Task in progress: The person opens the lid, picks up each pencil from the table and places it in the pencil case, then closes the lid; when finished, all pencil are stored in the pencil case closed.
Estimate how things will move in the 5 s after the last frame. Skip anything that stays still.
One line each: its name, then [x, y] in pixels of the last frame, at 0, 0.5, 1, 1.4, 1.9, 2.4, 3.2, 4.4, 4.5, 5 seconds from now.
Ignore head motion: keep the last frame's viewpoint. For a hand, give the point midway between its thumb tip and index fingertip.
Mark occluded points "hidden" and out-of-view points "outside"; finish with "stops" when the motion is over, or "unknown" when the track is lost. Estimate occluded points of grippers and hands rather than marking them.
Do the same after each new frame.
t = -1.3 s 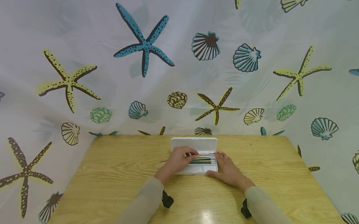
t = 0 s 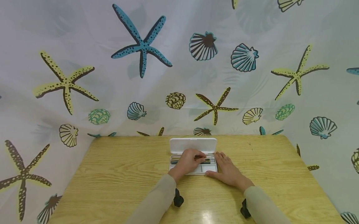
left hand: [194, 154] [193, 154] [193, 150] [192, 147] [187, 140] [183, 134] [183, 136] [184, 149] [183, 149] [183, 154]

